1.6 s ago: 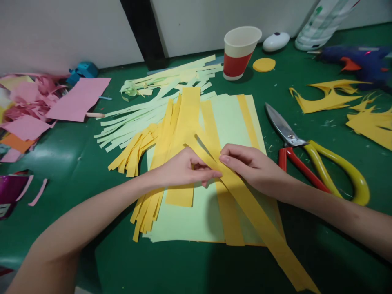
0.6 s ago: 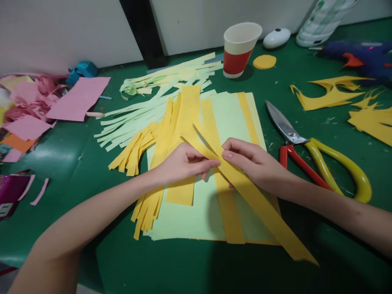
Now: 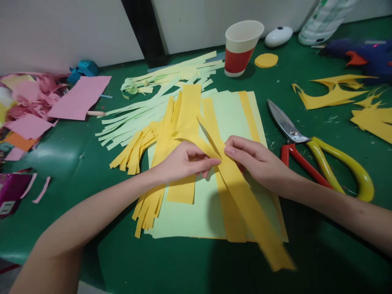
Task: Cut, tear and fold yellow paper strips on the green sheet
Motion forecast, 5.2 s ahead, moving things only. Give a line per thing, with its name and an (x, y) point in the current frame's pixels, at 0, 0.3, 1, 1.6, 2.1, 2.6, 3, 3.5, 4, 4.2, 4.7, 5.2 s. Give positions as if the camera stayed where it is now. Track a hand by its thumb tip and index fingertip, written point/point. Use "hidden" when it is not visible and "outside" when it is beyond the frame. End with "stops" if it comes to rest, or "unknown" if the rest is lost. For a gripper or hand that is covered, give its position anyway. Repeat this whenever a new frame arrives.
yellow paper strip with a lengthwise split: (233, 176) (228, 172) (225, 166) (223, 160) (219, 152) (218, 146) (211, 141) (208, 137) (207, 135) (206, 132) (205, 131) (204, 128)
left hand: (221, 163)/(208, 178) (226, 171)/(213, 184) (224, 167)/(210, 181) (224, 169)/(210, 183) (222, 166)/(208, 181) (223, 167)/(211, 181) (225, 173)/(211, 185) (223, 170)/(211, 181) (223, 166)/(207, 179) (225, 170)/(208, 182) stops

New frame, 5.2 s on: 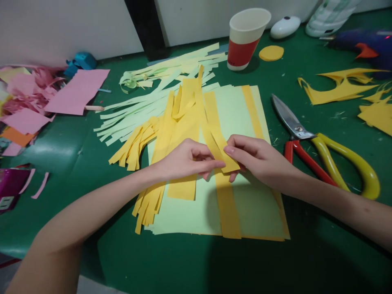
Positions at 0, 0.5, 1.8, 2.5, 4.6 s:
yellow paper strip with a lengthwise split: (206, 123) (207, 117) (208, 115) (192, 155) (182, 132)
long yellow paper strip: (223, 183) (223, 183) (223, 183) (223, 183) (206, 148)
left hand: (227, 165)/(210, 177) (225, 160)/(211, 172) (222, 152)/(207, 171) (213, 90)/(188, 120) unknown
right hand: (220, 149)/(235, 161) (221, 148)/(239, 161) (226, 142)/(228, 152) (195, 214)/(206, 229) (207, 97)/(206, 94)

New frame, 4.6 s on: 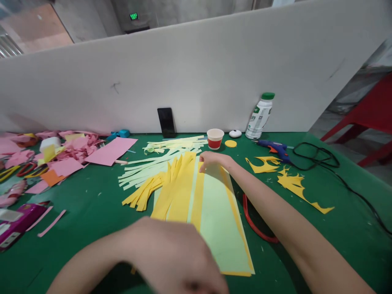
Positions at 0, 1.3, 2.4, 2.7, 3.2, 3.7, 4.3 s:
long yellow paper strip: (198, 198) (207, 221) (168, 231) (175, 232) (182, 231) (185, 232) (193, 232)
left hand: (227, 281)/(226, 269) (217, 197)/(213, 220) (210, 181)/(221, 200) (208, 182)/(209, 180) (206, 181)/(208, 186) (203, 181)/(209, 187) (210, 182)/(214, 190)
right hand: (198, 163)/(198, 161) (221, 176)/(218, 172) (211, 179)/(213, 185) (208, 181)/(214, 189) (208, 183)/(212, 189) (207, 184)/(214, 191) (210, 181)/(215, 186)

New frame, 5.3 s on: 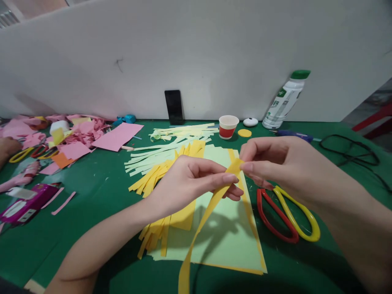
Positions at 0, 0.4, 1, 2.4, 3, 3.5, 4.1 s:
long yellow paper strip: (199, 228) (202, 229) (199, 233) (218, 175) (224, 173) (221, 171) (227, 173)
left hand: (240, 178)/(242, 191) (238, 178)/(239, 193) (243, 188)/(239, 205) (238, 180)/(232, 192) (236, 181)/(239, 200) (230, 177)/(234, 200) (234, 183)/(241, 207)
right hand: (237, 166)/(245, 175) (234, 170)/(240, 179) (236, 180)/(258, 192) (222, 176)/(223, 177) (250, 144)/(256, 147) (299, 102)/(307, 107) (227, 178)/(230, 186)

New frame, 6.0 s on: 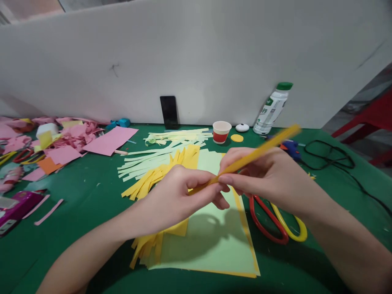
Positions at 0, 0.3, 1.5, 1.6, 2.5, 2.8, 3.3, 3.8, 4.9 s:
long yellow paper strip: (218, 177) (232, 170) (269, 133) (273, 136) (274, 119) (276, 115) (285, 117) (285, 117) (288, 100)
left hand: (223, 185)/(226, 208) (226, 185)/(223, 207) (223, 183)/(220, 209) (224, 184)/(217, 209) (225, 189)/(225, 209) (227, 191)/(233, 205) (228, 183)/(229, 192) (226, 178)/(228, 195) (223, 184)/(223, 207)
right hand: (217, 185)/(219, 184) (224, 180)/(228, 180) (269, 129)/(262, 133) (243, 160)/(238, 156) (232, 174)/(233, 173) (231, 167)/(234, 168) (245, 143)/(250, 152) (253, 140)/(251, 141) (226, 189)/(223, 184)

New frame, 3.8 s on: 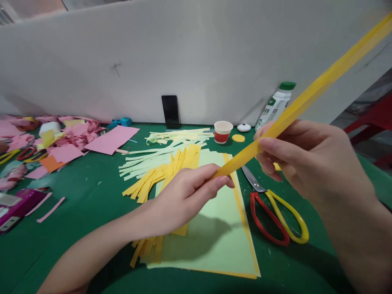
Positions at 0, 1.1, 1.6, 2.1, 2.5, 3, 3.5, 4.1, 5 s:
long yellow paper strip: (289, 116) (293, 99) (318, 115) (309, 92) (317, 101) (305, 128) (307, 124) (313, 121) (318, 141)
left hand: (228, 178)/(230, 195) (225, 183)/(224, 207) (226, 185)/(224, 214) (228, 188)/(225, 202) (221, 177)/(223, 196) (229, 185)/(228, 194) (225, 180)/(227, 198) (225, 179)/(230, 203) (231, 191)/(231, 220)
right hand: (255, 139)/(254, 141) (228, 189)/(224, 184) (251, 165)/(256, 164) (247, 159)/(247, 160) (232, 181)/(227, 169) (223, 180)/(229, 183) (223, 172)/(231, 180) (224, 183)/(226, 181) (225, 194)/(230, 194)

